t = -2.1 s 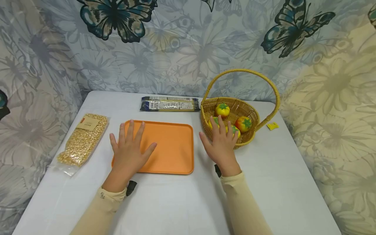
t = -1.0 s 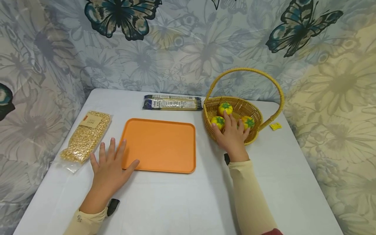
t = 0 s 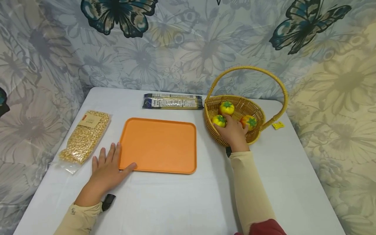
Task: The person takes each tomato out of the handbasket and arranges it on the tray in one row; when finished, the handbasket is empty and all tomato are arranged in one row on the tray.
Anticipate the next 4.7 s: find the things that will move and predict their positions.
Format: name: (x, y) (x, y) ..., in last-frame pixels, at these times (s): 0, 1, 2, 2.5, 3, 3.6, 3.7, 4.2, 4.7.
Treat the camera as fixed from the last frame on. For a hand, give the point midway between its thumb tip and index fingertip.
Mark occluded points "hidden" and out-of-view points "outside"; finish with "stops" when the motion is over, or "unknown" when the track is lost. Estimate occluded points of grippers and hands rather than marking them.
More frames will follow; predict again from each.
yellow-red tomato: (219, 121) (222, 118) (197, 124) (189, 133) (189, 138) stops
right hand: (224, 119) (226, 114) (201, 121) (192, 131) (191, 135) (191, 137) (192, 137) (194, 135) (200, 132)

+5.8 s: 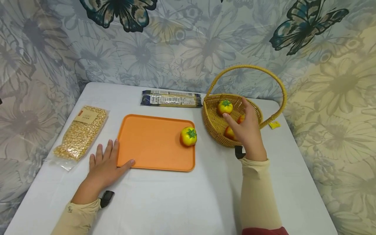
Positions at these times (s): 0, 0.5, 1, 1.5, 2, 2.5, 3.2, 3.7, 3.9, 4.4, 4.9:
yellow-red tomato: (231, 133) (231, 133) (231, 133) (233, 132) (231, 128) (232, 126) (209, 116) (174, 129) (172, 132) (170, 135) (170, 135)
right hand: (240, 105) (246, 115) (241, 126) (237, 128) (233, 124) (235, 122) (211, 112) (176, 128) (172, 131) stops

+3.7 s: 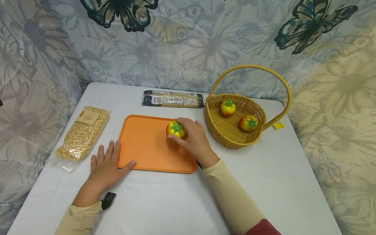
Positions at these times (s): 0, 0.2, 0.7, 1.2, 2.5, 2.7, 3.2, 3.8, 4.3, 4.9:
yellow-red tomato: (227, 108) (227, 108) (227, 108) (227, 108) (227, 108) (227, 108) (228, 107) (227, 107) (228, 105) (227, 99)
right hand: (178, 129) (174, 132) (172, 135) (174, 132) (237, 93) (237, 95) (234, 101) (233, 104) (234, 102) (231, 95)

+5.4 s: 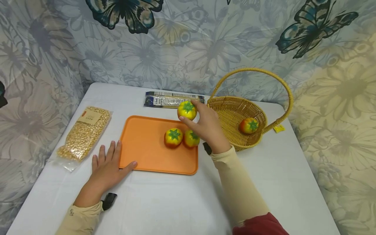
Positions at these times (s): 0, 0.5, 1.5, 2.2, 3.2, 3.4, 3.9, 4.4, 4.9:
yellow-red tomato: (187, 111) (159, 127) (155, 136) stops
right hand: (191, 109) (161, 125) (157, 135) (157, 135) (201, 108) (213, 108) (246, 109) (249, 121) (246, 124)

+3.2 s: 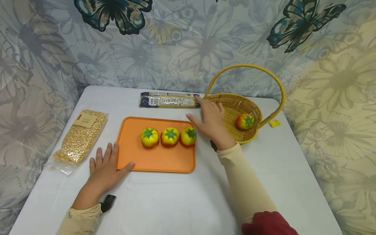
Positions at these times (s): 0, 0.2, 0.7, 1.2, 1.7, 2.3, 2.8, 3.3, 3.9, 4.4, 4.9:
yellow-red tomato: (244, 121) (244, 121) (244, 121) (244, 121) (239, 121) (236, 121) (236, 120) (235, 116) (214, 110) (172, 112) (132, 126)
right hand: (196, 106) (208, 105) (241, 105) (244, 116) (241, 119) (237, 119) (238, 118) (236, 112) (214, 105) (170, 107) (129, 124)

